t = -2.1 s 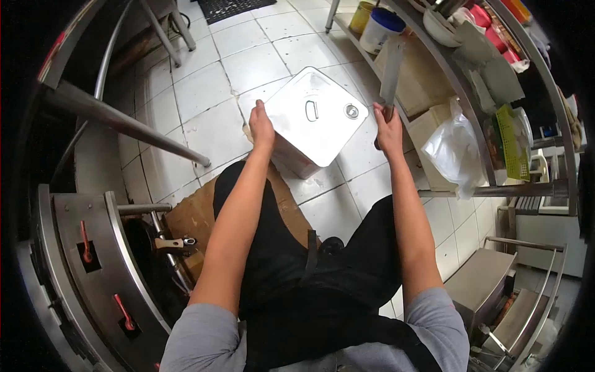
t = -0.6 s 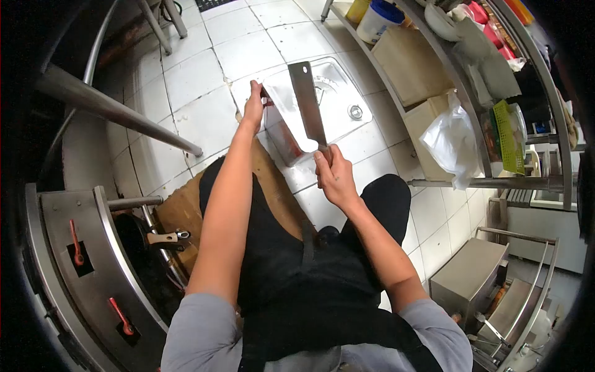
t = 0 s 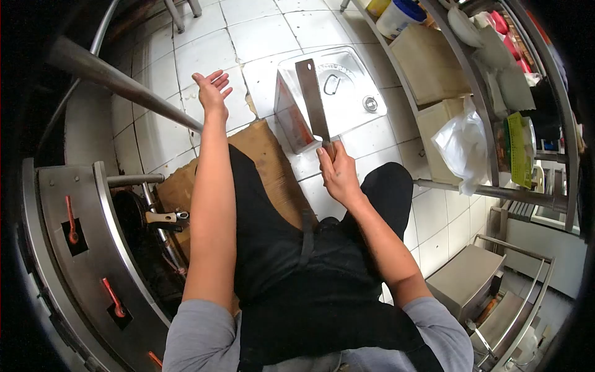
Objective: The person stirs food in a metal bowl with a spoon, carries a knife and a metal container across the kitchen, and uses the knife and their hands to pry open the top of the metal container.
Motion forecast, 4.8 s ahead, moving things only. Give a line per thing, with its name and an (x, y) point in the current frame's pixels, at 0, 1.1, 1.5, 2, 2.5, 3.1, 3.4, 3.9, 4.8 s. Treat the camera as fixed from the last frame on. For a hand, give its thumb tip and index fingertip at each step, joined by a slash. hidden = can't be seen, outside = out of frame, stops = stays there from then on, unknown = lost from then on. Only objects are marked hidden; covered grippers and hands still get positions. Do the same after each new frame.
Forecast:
cleaver with wooden handle: (316, 112) (315, 111) (357, 84) (339, 95) (317, 106) (317, 104) (311, 110) (314, 104) (358, 102)
left hand: (194, 75)/(222, 71) (141, 91)/(125, 102) (142, 77)/(138, 83) (143, 76)/(136, 84) (140, 78)/(135, 84) (140, 78)/(137, 84) (139, 78)/(137, 84) (141, 78)/(138, 85) (144, 91)/(128, 98)
right hand: (321, 151)/(328, 152) (322, 149)/(330, 151) (338, 137)/(343, 139) (331, 144)/(337, 145) (323, 145)/(330, 148) (323, 145)/(329, 148) (318, 148)/(324, 149) (320, 145)/(325, 148) (344, 142)/(346, 147)

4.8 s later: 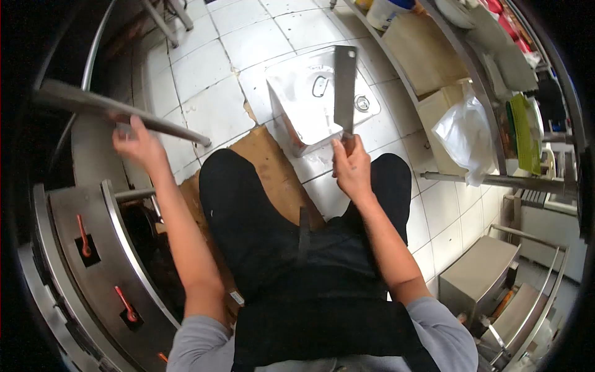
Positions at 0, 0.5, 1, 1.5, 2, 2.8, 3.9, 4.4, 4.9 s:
large square metal tin: (320, 98) (320, 98) (320, 98) (320, 98) (320, 98) (336, 91) (338, 108) stops
cleaver with wooden handle: (345, 100) (315, 100) (297, 120) (298, 115) (380, 112) (376, 56) (397, 106) (417, 100) (401, 102)
left hand: (138, 114)/(125, 122) (137, 122)/(129, 129) (124, 100)/(123, 108) (125, 100)/(123, 109) (261, 69)/(261, 71) (301, 116)/(291, 124) (312, 61)/(306, 72) (288, 65)/(294, 68) (286, 66)/(292, 68)
right hand: (333, 143)/(337, 148) (317, 152)/(324, 154) (312, 154)/(322, 157) (313, 154)/(321, 154) (363, 125)/(360, 126) (375, 70)/(373, 73) (396, 137)/(402, 139) (408, 138)/(412, 140) (395, 137)/(402, 139)

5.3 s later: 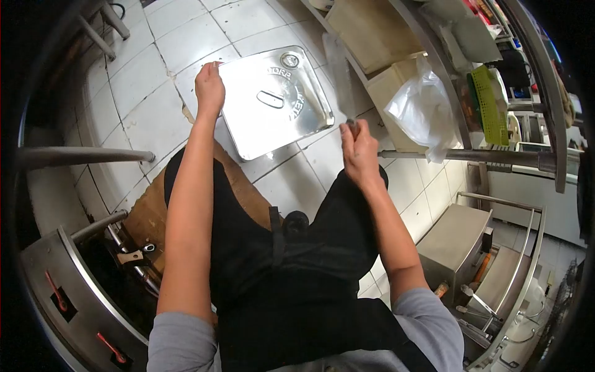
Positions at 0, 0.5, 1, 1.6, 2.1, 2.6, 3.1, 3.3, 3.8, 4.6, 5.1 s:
cleaver with wooden handle: (343, 90) (344, 81) (335, 92) (339, 97) (354, 90) (340, 102) (346, 98) (353, 94) (335, 102) (372, 137) (370, 144)
left hand: (214, 64)/(221, 64) (214, 64)/(222, 65) (214, 64)/(221, 65) (213, 65)/(221, 67) (213, 66)/(221, 67) (210, 77)/(217, 77) (207, 81)/(214, 79) (209, 82)/(216, 81) (208, 84)/(216, 82) (220, 81)/(221, 77) (281, 117)/(281, 107)
right hand: (343, 126)/(352, 128) (339, 122)/(350, 125) (338, 126)/(348, 128) (341, 131)/(349, 134) (346, 131)/(354, 133) (341, 133)/(349, 136) (344, 133)/(351, 135) (344, 131)/(352, 134) (337, 133)/(346, 135) (381, 170)/(383, 173) (384, 185)/(378, 182)

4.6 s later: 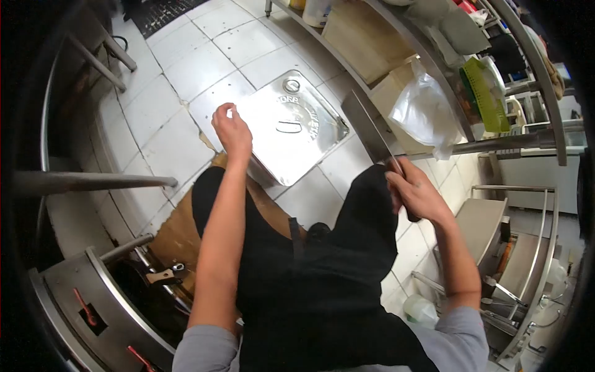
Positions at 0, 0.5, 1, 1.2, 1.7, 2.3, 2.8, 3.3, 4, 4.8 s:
large square metal tin: (288, 128) (285, 124) (289, 123) (287, 124) (285, 117) (288, 115) (292, 122) (297, 136) (297, 136) (304, 134)
cleaver with wooden handle: (377, 144) (375, 153) (388, 138) (379, 134) (359, 141) (376, 145) (451, 206) (359, 67) (299, 14) (438, 61)
left hand: (236, 108)/(236, 104) (295, 136)/(294, 127) (306, 124)/(297, 124) (311, 123)/(296, 128) (310, 119)/(300, 126) (313, 116)/(301, 123) (307, 128)/(296, 131) (350, 225)/(337, 224) (307, 236)/(299, 244) (314, 157)/(313, 162)
right hand: (389, 173)/(392, 176) (393, 185)/(389, 184) (401, 166)/(399, 167) (394, 160)/(394, 161) (367, 154)/(374, 168) (389, 164)/(404, 171) (465, 233)/(463, 240) (408, 86)/(410, 89) (306, 45)/(323, 49) (454, 79)/(459, 77)

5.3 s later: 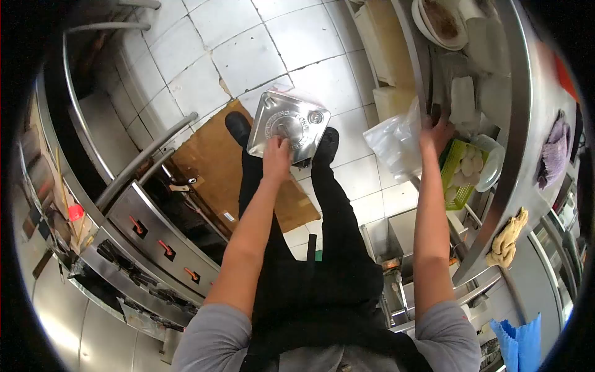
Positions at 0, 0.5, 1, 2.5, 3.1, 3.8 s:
left hand: (288, 151)/(288, 142) (290, 142)/(289, 138) (288, 135)/(284, 134) (303, 144)/(301, 141) (296, 123)/(295, 129) (293, 121)/(295, 126)
right hand: (429, 117)/(445, 111) (335, 196)/(341, 181) (311, 214)/(315, 204) (322, 207)/(321, 205) stops

